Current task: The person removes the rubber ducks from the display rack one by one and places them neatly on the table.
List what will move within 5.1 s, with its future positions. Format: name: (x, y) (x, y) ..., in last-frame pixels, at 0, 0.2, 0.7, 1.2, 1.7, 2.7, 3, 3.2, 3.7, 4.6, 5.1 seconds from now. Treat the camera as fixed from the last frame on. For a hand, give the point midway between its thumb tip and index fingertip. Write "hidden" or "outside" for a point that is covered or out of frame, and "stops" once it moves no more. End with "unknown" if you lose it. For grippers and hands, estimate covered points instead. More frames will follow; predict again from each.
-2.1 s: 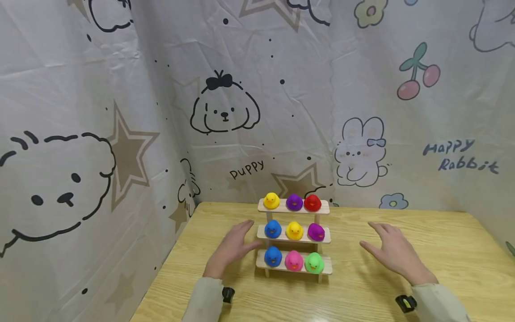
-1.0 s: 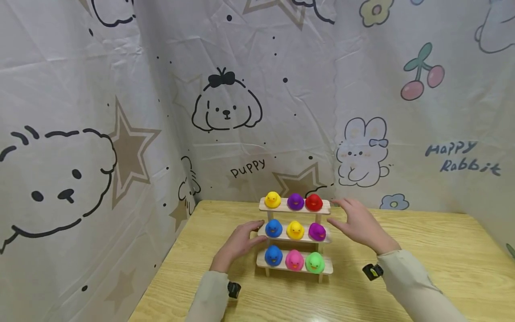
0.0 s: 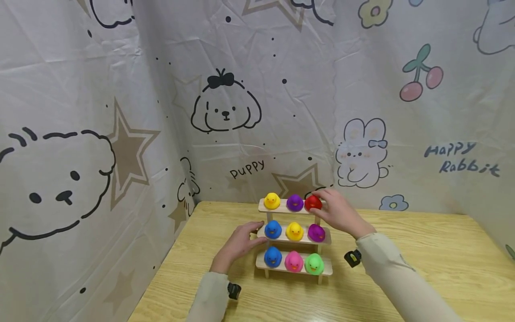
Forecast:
red rubber duck: (313, 203) (313, 204) (318, 203) (333, 204) (347, 210) (350, 230) (350, 232) (349, 233) (347, 235) stops
right hand: (309, 201) (308, 202) (314, 201) (329, 201) (341, 207) (346, 229) (345, 231) (345, 232) stops

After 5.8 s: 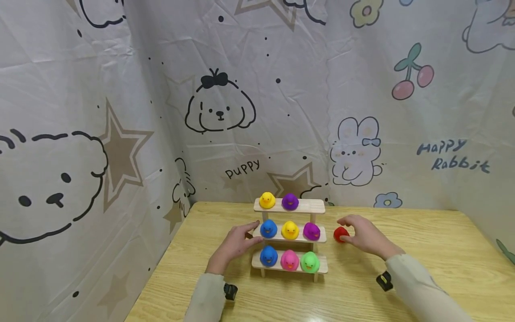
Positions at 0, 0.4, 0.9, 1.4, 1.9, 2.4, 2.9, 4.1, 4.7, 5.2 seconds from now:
magenta rubber duck: (311, 232) (311, 232) (311, 232) (311, 232) (312, 231) (317, 229) (329, 226) (360, 231) stops
right hand: (336, 228) (328, 229) (318, 228) (310, 231) (309, 231) (314, 230) (327, 227) (355, 231) stops

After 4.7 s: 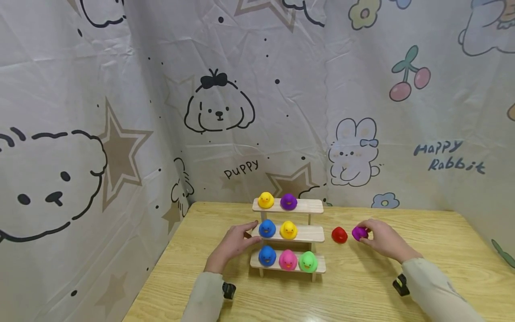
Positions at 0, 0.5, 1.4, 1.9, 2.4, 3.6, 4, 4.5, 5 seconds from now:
right hand: (354, 233) (354, 233) (355, 235) (356, 236) (357, 235) (344, 248) (337, 252) (326, 253) (314, 258)

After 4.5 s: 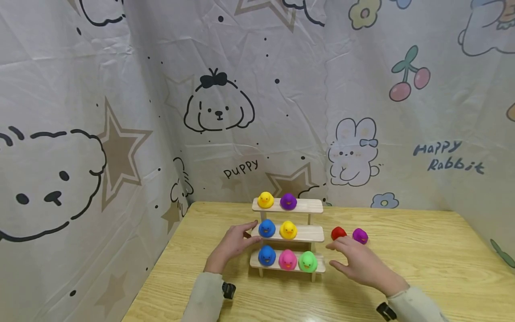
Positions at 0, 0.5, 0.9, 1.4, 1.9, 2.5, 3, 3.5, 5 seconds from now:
green rubber duck: (307, 262) (307, 262) (307, 262) (307, 262) (308, 262) (311, 261) (322, 259) (334, 256) (369, 239)
right hand: (326, 253) (314, 257) (308, 259) (303, 259) (301, 262) (305, 259) (316, 256) (330, 251) (364, 238)

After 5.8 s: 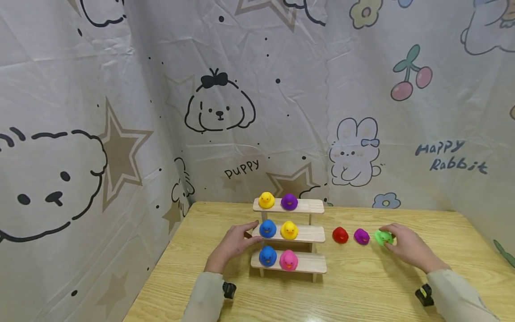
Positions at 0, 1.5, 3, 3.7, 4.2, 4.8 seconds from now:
right hand: (377, 236) (379, 236) (374, 233) (360, 227) (349, 223) (332, 216)

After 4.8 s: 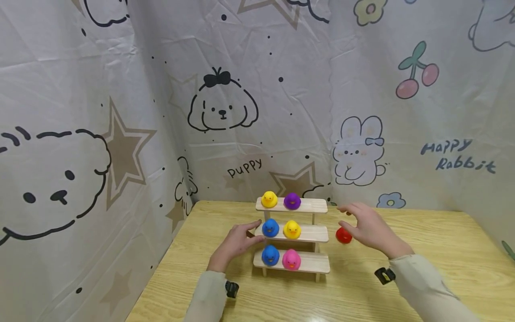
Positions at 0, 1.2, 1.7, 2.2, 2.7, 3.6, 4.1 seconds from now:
right hand: (336, 215) (310, 207) (303, 205) (296, 203) (293, 199) stops

